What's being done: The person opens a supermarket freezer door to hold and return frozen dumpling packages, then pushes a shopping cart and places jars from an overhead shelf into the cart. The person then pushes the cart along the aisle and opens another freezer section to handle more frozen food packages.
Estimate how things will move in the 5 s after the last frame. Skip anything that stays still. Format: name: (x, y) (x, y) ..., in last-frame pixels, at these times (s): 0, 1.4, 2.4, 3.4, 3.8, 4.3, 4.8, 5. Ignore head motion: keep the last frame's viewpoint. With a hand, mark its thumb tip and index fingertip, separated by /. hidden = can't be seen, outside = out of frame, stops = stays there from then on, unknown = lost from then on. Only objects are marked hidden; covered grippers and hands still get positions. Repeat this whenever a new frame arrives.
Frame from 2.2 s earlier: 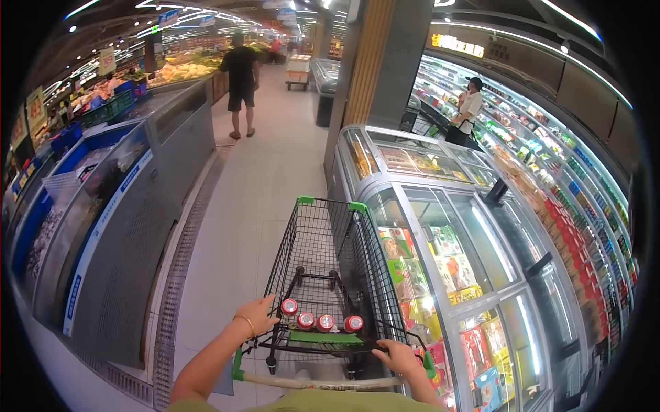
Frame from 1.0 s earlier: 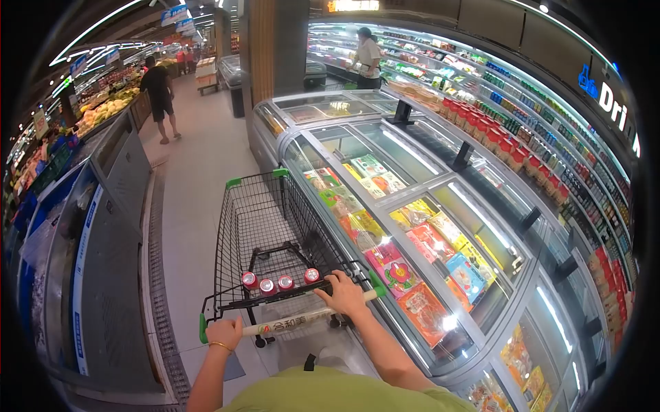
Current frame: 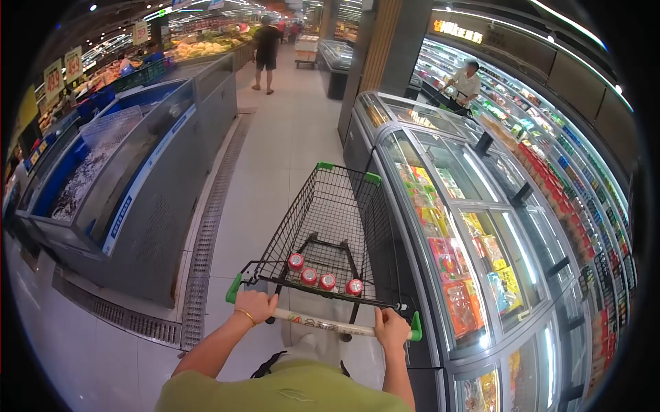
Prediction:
shopping cart with green trim: (330, 242) (320, 285) (330, 298) (283, 358) (282, 388) (279, 396) (279, 404) (285, 401)
left hand: (277, 298)/(266, 307) (254, 347)/(250, 348) (236, 345)/(228, 349) (181, 339)/(175, 337) (174, 340)/(169, 337) (174, 337)/(168, 331) (180, 325)/(174, 318) (187, 323)/(181, 317)
right hand: (378, 310)/(383, 317) (393, 340)/(400, 340) (384, 388)/(383, 394) outside outside outside outside outside

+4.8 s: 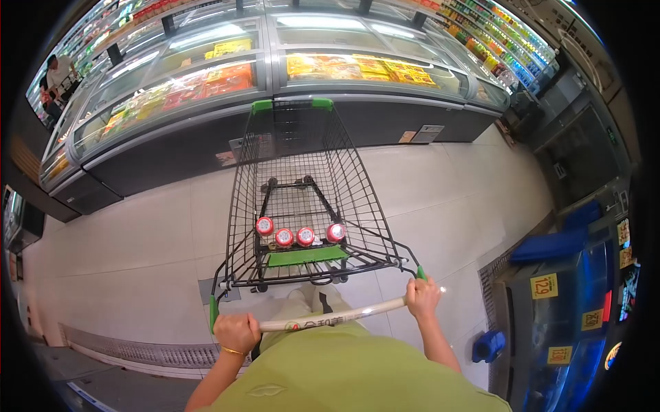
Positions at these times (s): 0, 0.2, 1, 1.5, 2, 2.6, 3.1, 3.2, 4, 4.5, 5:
shopping cart with green trim: (297, 196) (292, 191) (305, 159) (360, 139) (404, 132) (451, 127) (483, 134) (489, 134) (523, 139) (532, 136) (537, 132)
left hand: (251, 317)/(247, 326) (242, 306)/(239, 316) (216, 206)/(209, 214) (265, 146)/(259, 152) (311, 124)/(303, 128) (379, 119)/(371, 121) (438, 123)/(436, 122) (448, 124)/(445, 123) (495, 128)/(489, 125) (514, 134)/(508, 130) (525, 133)/(517, 129)
right hand: (412, 282)/(414, 293) (412, 288)/(414, 301) (368, 290)/(364, 303) (367, 256)/(361, 266) (397, 232)/(392, 241) (454, 203)/(465, 203) (492, 207)/(497, 213) (498, 206)/(502, 213) (532, 188)/(534, 194) (545, 185)/(545, 189) (552, 176)/(552, 179)

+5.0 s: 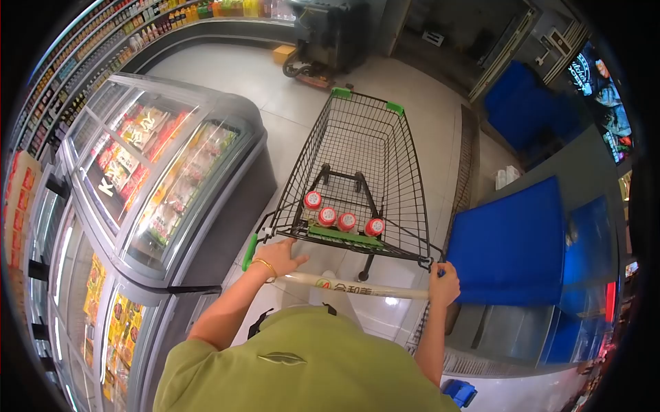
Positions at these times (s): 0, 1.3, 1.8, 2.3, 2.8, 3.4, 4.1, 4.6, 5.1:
shopping cart with green trim: (351, 180) (328, 79) (315, 64) (309, 54) (297, 45) (272, 46) (254, 38) (246, 29) (243, 27)
left hand: (309, 259)/(294, 242) (306, 137)/(292, 136) (298, 110)/(285, 112) (293, 95)/(287, 98) (294, 74)/(292, 77) (285, 61)/(285, 60) (256, 48)/(256, 47) outside outside
right hand: (437, 264)/(441, 269) (406, 120)/(409, 124) (385, 86)/(389, 90) (365, 67)/(368, 70) (350, 52)/(352, 54) (335, 48)/(339, 50) (308, 37)/(311, 38) (266, 33)/(266, 34) (254, 38)/(252, 36)

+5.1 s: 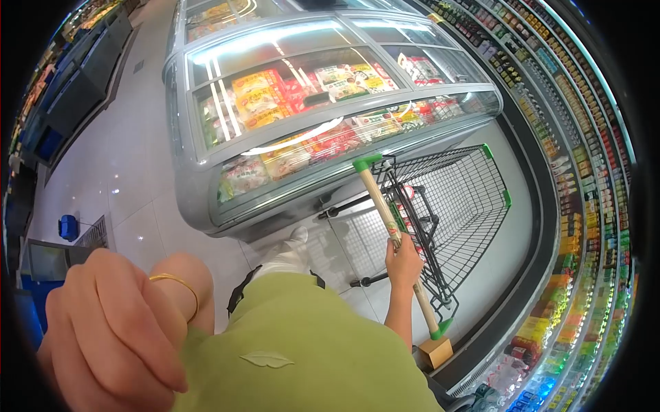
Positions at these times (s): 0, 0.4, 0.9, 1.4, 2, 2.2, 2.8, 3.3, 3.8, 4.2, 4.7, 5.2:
shopping cart with green trim: (438, 214) (453, 218) (461, 219) (471, 219) (477, 205) (478, 202) (473, 192) (468, 182) (468, 178) (467, 178) (472, 178) (472, 169)
right hand: (392, 242)/(402, 238) (412, 241)/(421, 243) (429, 226)/(439, 237) (438, 210)/(446, 220) (448, 193)/(457, 200) (450, 191)/(459, 198) (446, 190)/(454, 195) (446, 196)/(454, 198) (446, 199)/(454, 198) (442, 184)/(447, 177) (434, 180)/(443, 175) (392, 126)/(399, 114)

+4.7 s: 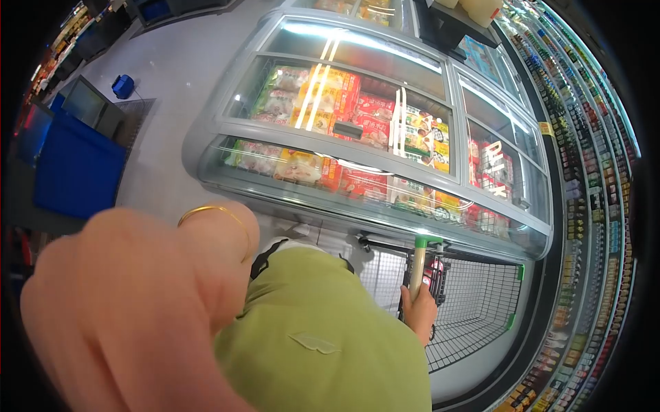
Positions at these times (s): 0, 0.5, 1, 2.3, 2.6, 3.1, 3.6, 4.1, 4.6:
sliding glass freezer door: (345, 108) (345, 108) (347, 110) (347, 92) (352, 70) (353, 60) (354, 53) stops
yellow and red dumpling package: hidden (326, 83) (326, 83) (326, 83) (326, 83) (326, 83) (326, 83) (326, 83) (325, 100)
left hand: outside (273, 94)/(268, 94) (314, 183)/(322, 133) (332, 127)/(345, 88) (339, 107)/(350, 73) (346, 96)/(353, 65) (349, 91)/(353, 62) (322, 107)/(325, 92) (309, 103)/(305, 107)
right hand: (405, 291)/(419, 292) (398, 209)/(418, 201) (323, 145)/(354, 125) (331, 108)/(351, 82) (337, 91)/(354, 66) (341, 86)/(356, 60) (342, 83)/(356, 60) (349, 116)/(349, 100) (338, 118)/(340, 118)

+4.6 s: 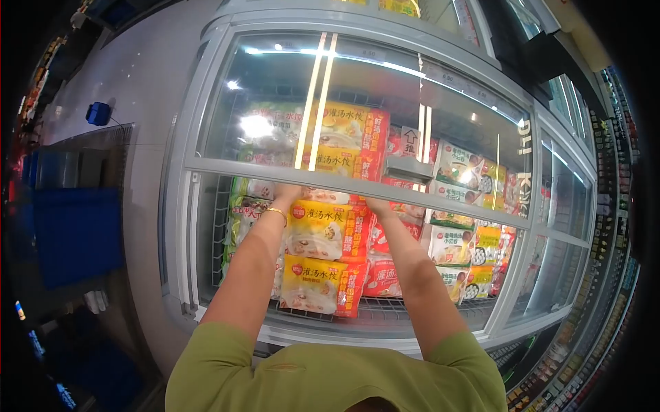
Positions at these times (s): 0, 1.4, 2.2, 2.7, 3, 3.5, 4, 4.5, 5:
sliding glass freezer door: (366, 124) (366, 124) (366, 124) (366, 124) (366, 124) (366, 124) (366, 124) (363, 121) (358, 247)
yellow and red dumpling package: (335, 175) (356, 389) (358, 355) (332, 237) (325, 177) (314, 170) (321, 179) (329, 176) (329, 176)
left hand: (310, 185)/(305, 186) (325, 359)/(340, 345) (321, 321)/(329, 310) (305, 221)/(309, 221) (296, 177)/(298, 178) (286, 187)/(289, 184) (295, 187)/(292, 185) (305, 184)/(292, 177) (314, 341)/(308, 313)
right hand: (356, 192)/(359, 186) (411, 394)/(401, 370) (402, 358)/(393, 340) (368, 237)/(365, 230) (351, 191)/(353, 183) (351, 189)/(357, 180) (426, 182)/(434, 169) (388, 174)/(393, 157) (372, 275)/(376, 262)

